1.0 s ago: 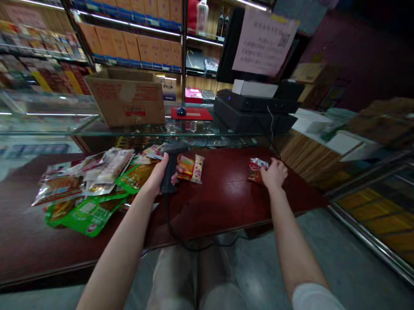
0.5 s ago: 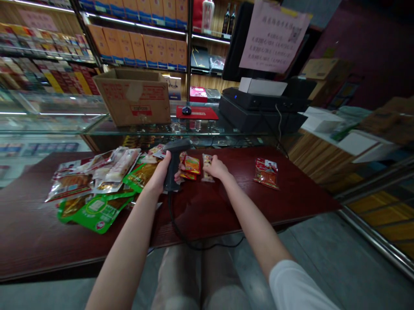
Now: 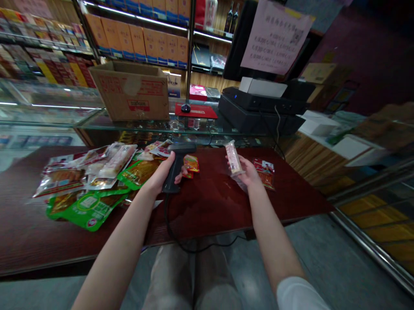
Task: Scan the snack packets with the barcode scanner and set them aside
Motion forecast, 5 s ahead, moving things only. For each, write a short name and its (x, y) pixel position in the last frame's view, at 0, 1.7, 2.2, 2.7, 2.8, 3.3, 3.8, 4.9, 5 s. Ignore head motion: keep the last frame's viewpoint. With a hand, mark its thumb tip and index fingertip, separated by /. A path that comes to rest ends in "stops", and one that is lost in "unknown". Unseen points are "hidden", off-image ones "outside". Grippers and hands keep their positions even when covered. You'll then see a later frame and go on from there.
black barcode scanner: (177, 162) (167, 158) (165, 157) (163, 156) (165, 157) (185, 166) (191, 172) (174, 161) (170, 159)
pale nougat bar: (233, 159) hidden (258, 171) (258, 171) (258, 171) (258, 171) (258, 171) hidden hidden
red-orange snack packet: (191, 162) (191, 162) (198, 161) (203, 160) (210, 157) (230, 158) (228, 158) (256, 164) (256, 163)
left hand: (175, 151)/(185, 167) (163, 142)/(174, 159) unknown

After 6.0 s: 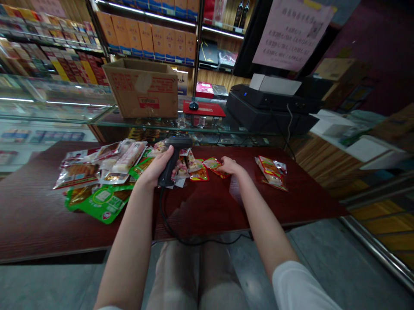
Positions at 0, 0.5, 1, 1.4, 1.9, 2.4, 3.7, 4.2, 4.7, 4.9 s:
black barcode scanner: (173, 157) (186, 161) (200, 168) (203, 169) (201, 168) (174, 153) (172, 155) (173, 155) (178, 157) (184, 158)
red-orange snack packet: (216, 159) (238, 159) (242, 154) (236, 154) (237, 154) (238, 167) (257, 163) (261, 167) stops
red-orange snack packet: (199, 172) (199, 172) (199, 172) (199, 172) (199, 172) (199, 172) (199, 172) (202, 169) (223, 168) (233, 168)
left hand: (175, 144)/(182, 160) (189, 151)/(191, 167) (203, 160)/(201, 178) (209, 163)/(204, 181) (206, 160)/(203, 178) (175, 143)/(181, 158) (175, 142)/(178, 159) (175, 142)/(179, 159) (181, 144)/(181, 158) (188, 147)/(188, 161)

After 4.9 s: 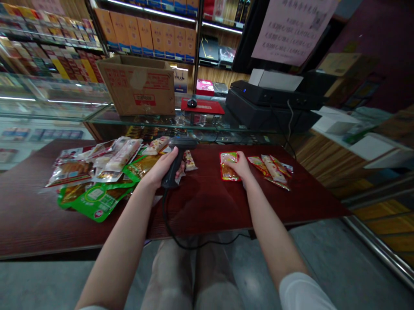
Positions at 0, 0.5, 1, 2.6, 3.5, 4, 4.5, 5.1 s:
black barcode scanner: (178, 156) (197, 168) (192, 164) (159, 154) (192, 159) (163, 145) (168, 148) (173, 152)
red-orange snack packet: (229, 166) (239, 155) (245, 157) (243, 166) (243, 166) (243, 166) (243, 166) hidden
white packet with brown snack: hidden hidden hidden (207, 151) (232, 155) (249, 158) (255, 164) (255, 164)
orange snack packet: hidden hidden hidden (187, 161) (187, 161) (187, 161) (187, 161) (223, 154)
left hand: (181, 144)/(182, 158) (202, 161)/(202, 172) (196, 156)/(195, 170) (165, 152)/(163, 155) (199, 156)/(195, 166) (171, 144)/(167, 150) unknown
right hand: (223, 161)/(231, 155) (241, 148)/(244, 146) (246, 150)/(251, 144) (208, 157)/(213, 145) (232, 162)/(228, 150) (251, 160)/(251, 151) (213, 159)/(214, 153) (222, 157)/(225, 151)

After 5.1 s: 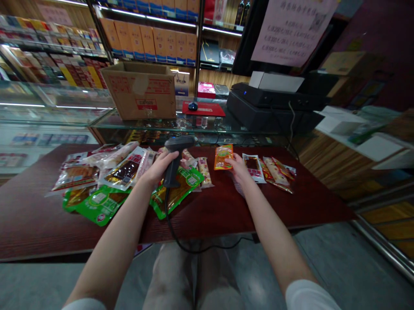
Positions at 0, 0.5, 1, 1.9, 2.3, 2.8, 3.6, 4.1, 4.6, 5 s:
black barcode scanner: (175, 156) (195, 170) (198, 171) (177, 161) (173, 157) (179, 159) (190, 167) (179, 159) (183, 164) (176, 159)
orange snack packet: (224, 157) (237, 152) (233, 155) (256, 167) stops
pale nougat bar: (204, 172) (204, 172) (204, 172) (206, 171) (214, 168) (225, 160) (226, 166) (255, 153) (260, 164) (260, 164)
pale nougat bar: hidden hidden hidden hidden (193, 161) (193, 161) (193, 161) (193, 161) (193, 161) (203, 160)
left hand: (180, 153)/(180, 156) (202, 169)/(197, 172) (205, 170)/(199, 176) (185, 154)/(182, 161) (179, 149)/(178, 158) (184, 153)/(182, 161) (199, 161)/(195, 171) (186, 151)/(183, 160) (192, 158)/(190, 165) (182, 149)/(183, 156)
right hand: (223, 159)/(226, 154) (238, 152)/(243, 146) (234, 153)/(235, 147) (207, 176)/(206, 162) (213, 174)/(212, 161) (227, 166)/(223, 158) (233, 167)/(221, 161) (254, 161)/(252, 155) (227, 159)/(224, 154) (213, 170)/(216, 164)

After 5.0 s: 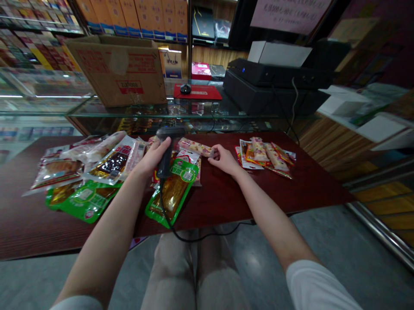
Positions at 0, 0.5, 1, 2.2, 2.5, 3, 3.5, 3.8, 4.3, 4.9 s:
black barcode scanner: (168, 148) (168, 145) (178, 150) (164, 143) (155, 139) (158, 142) (160, 143) (174, 151) (185, 158) (196, 169)
pale nougat bar: (196, 148) (229, 135) (220, 140) (227, 141) stops
green snack pouch: (173, 191) (173, 191) (173, 191) (173, 191) (198, 170) (194, 168) (223, 150) (233, 134) (254, 149) (249, 148)
left hand: (173, 137)/(175, 144) (173, 137)/(174, 149) (185, 145)/(180, 157) (163, 134)/(180, 147) (150, 128)/(167, 139) (156, 129)/(170, 143) (160, 131)/(173, 144) (177, 142)/(180, 156) (188, 150)/(189, 167) (198, 164)/(203, 177)
right hand: (209, 159)/(212, 152) (247, 131)/(245, 135) (237, 133)/(231, 142) unknown

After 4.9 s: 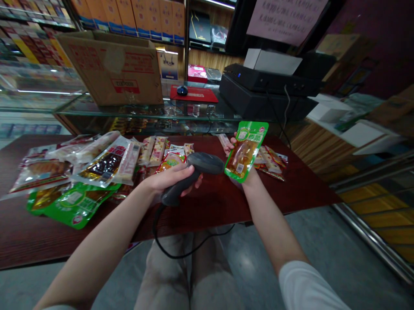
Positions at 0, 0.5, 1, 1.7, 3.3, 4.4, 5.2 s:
black barcode scanner: (193, 171) (161, 150) (160, 149) (159, 149) (157, 150) (179, 160) (171, 155)
green snack pouch: (246, 151) (255, 150) (241, 158) stops
pale nougat bar: (190, 150) (190, 150) (189, 158) (207, 143) (243, 148) hidden hidden
red-orange snack packet: (171, 163) (171, 163) (171, 163) (171, 163) (180, 170) hidden (242, 147)
left hand: (196, 167)/(199, 179) (164, 137)/(170, 150) unknown
right hand: (241, 139)/(226, 139) (255, 145)/(260, 141) (194, 167)/(193, 157) (216, 149)/(212, 146) (194, 166)/(190, 155) unknown

